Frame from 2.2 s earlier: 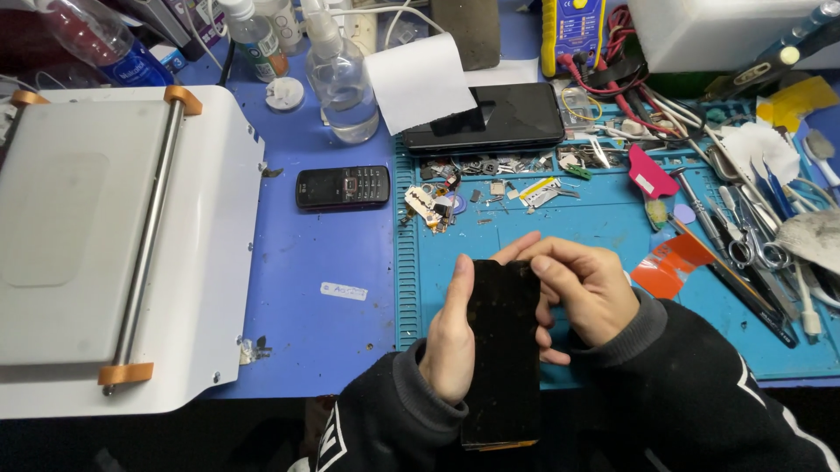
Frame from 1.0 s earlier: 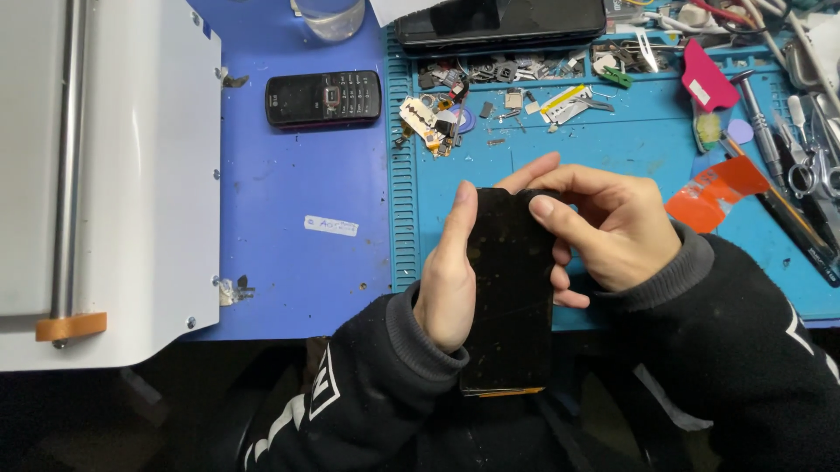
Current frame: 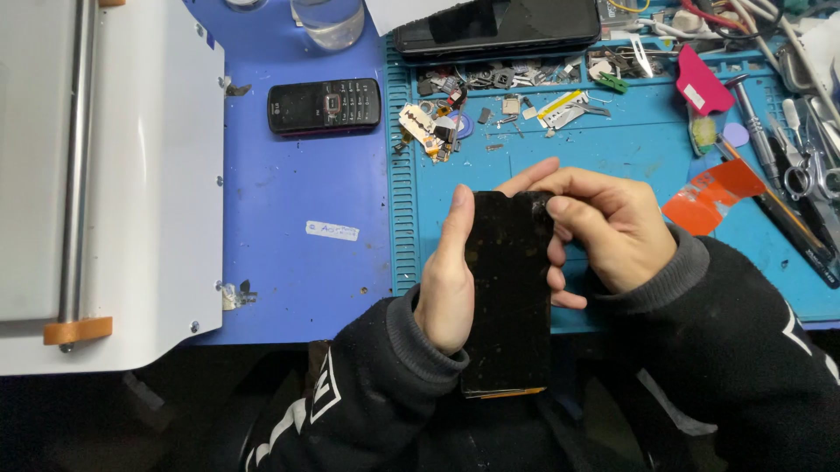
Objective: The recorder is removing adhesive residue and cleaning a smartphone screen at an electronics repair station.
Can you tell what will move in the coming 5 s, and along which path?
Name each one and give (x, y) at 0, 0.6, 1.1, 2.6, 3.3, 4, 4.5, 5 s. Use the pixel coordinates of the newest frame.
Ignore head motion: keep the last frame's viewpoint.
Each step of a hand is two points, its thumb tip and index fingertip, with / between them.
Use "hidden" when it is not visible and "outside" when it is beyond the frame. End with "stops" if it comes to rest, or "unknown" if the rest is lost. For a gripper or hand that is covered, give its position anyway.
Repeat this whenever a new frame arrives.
left hand: (454, 185)/(551, 167) (458, 187)/(552, 169) (458, 186)/(554, 168) (452, 185)/(551, 170) (454, 185)/(555, 167) (458, 186)/(552, 166) (446, 185)/(543, 162) (438, 189)/(537, 205)

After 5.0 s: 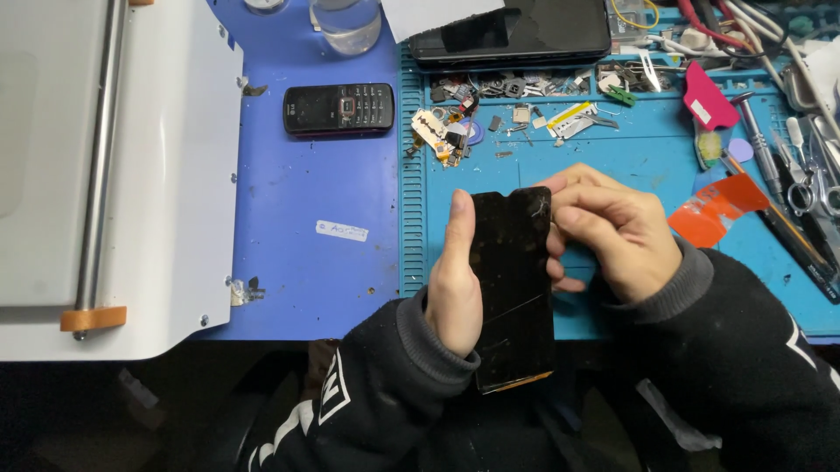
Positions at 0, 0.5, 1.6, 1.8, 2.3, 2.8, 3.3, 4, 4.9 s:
left hand: (450, 193)/(547, 212) (452, 190)/(551, 196) (455, 193)/(562, 217) (472, 198)/(570, 231) (461, 194)/(566, 204) (452, 193)/(552, 175) (449, 196)/(546, 180) (449, 199)/(548, 199) (440, 192)/(542, 184)
right hand: (555, 217)/(540, 224) (569, 196)/(535, 209) (575, 192)/(540, 212) (553, 199)/(544, 225) (575, 187)/(535, 211) (562, 202)/(541, 218) (550, 213)/(532, 221) (552, 198)/(535, 217) (552, 204)/(527, 213)

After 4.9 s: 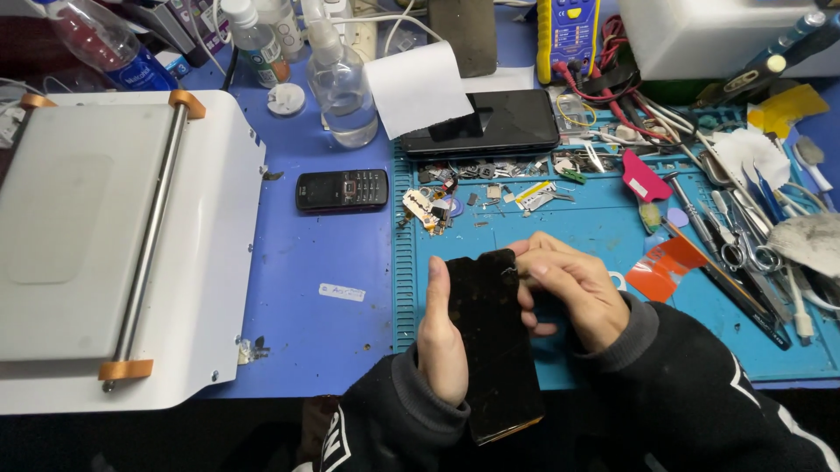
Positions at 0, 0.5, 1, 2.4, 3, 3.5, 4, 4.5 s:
right hand: (526, 268)/(505, 276) (521, 268)/(498, 271) (524, 267)/(504, 273) (532, 260)/(533, 262) (544, 256)/(540, 272) (547, 251)/(546, 238) (541, 251)/(555, 232) (525, 266)/(520, 273)

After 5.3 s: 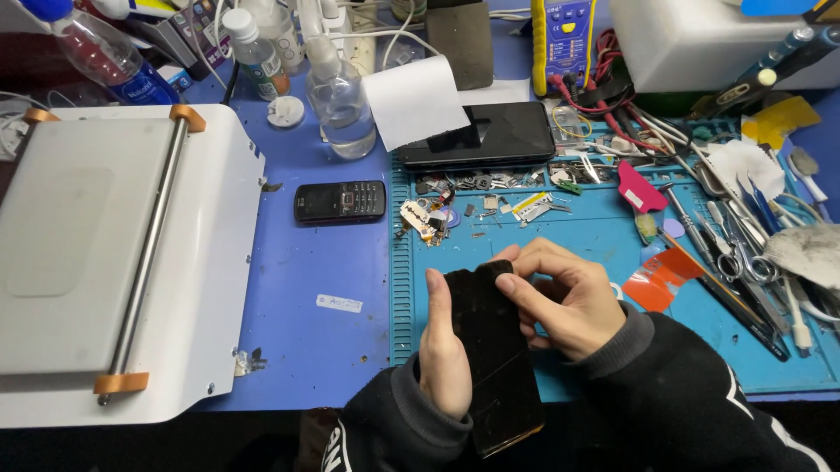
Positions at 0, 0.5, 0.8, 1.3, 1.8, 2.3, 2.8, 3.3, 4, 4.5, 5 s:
black smartphone screen panel: (493, 357) (493, 356) (498, 359) (498, 358) (494, 353) (493, 346) (491, 347) (490, 344) (489, 333) stops
left hand: (431, 269)/(516, 255) (431, 269)/(509, 264) (442, 276)/(531, 276) (438, 274)/(527, 297) (432, 271)/(521, 263) (430, 269)/(518, 263) (425, 269)/(515, 264) (421, 265)/(511, 255) (432, 270)/(514, 259) (430, 271)/(510, 255) (430, 271)/(514, 269)
right hand: (508, 283)/(508, 289) (507, 286)/(502, 297) (509, 283)/(499, 298) (511, 287)/(504, 300) (515, 282)/(495, 288) (516, 275)/(503, 289) (520, 280)/(506, 293) (523, 274)/(510, 284) (521, 270)/(508, 274) (517, 276)/(506, 274) (518, 278)/(509, 282)

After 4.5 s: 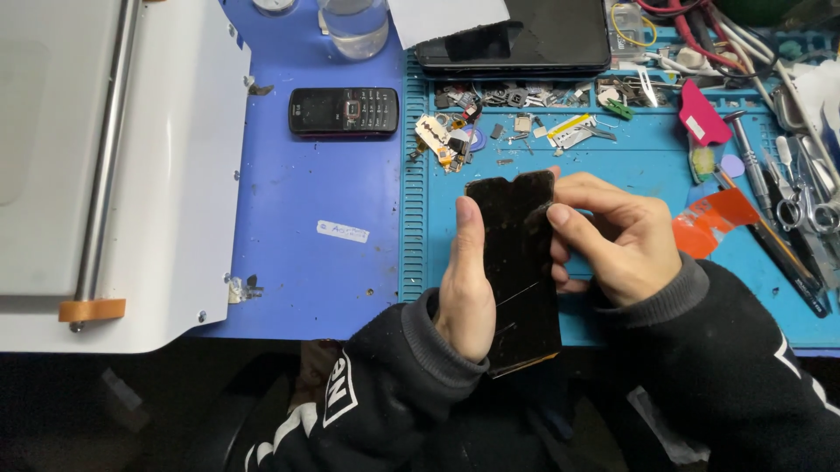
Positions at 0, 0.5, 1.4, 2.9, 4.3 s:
left hand: (454, 199)/(549, 185) (453, 199)/(551, 203) (450, 195)/(545, 186) (458, 195)/(554, 180) (461, 196)/(553, 185)
right hand: (555, 211)/(540, 208) (555, 213)/(542, 218) (553, 209)/(537, 210) (560, 208)/(547, 224) (557, 201)/(554, 208)

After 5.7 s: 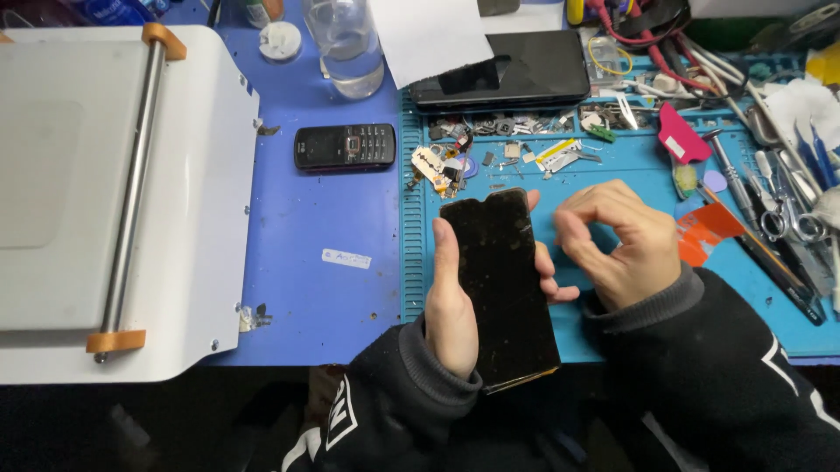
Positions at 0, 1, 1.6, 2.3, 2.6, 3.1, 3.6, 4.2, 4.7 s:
left hand: (436, 220)/(538, 198) (445, 222)/(552, 209) (437, 220)/(538, 203) (445, 221)/(545, 210) (434, 222)/(535, 206) (435, 222)/(535, 209) (435, 222)/(536, 205) (439, 221)/(536, 208) (441, 223)/(539, 212)
right hand: (566, 219)/(571, 224) (571, 231)/(546, 236) (544, 232)/(539, 236) (542, 222)/(539, 234) (545, 238)/(533, 235) (542, 238)/(537, 239) (540, 233)/(531, 233) stops

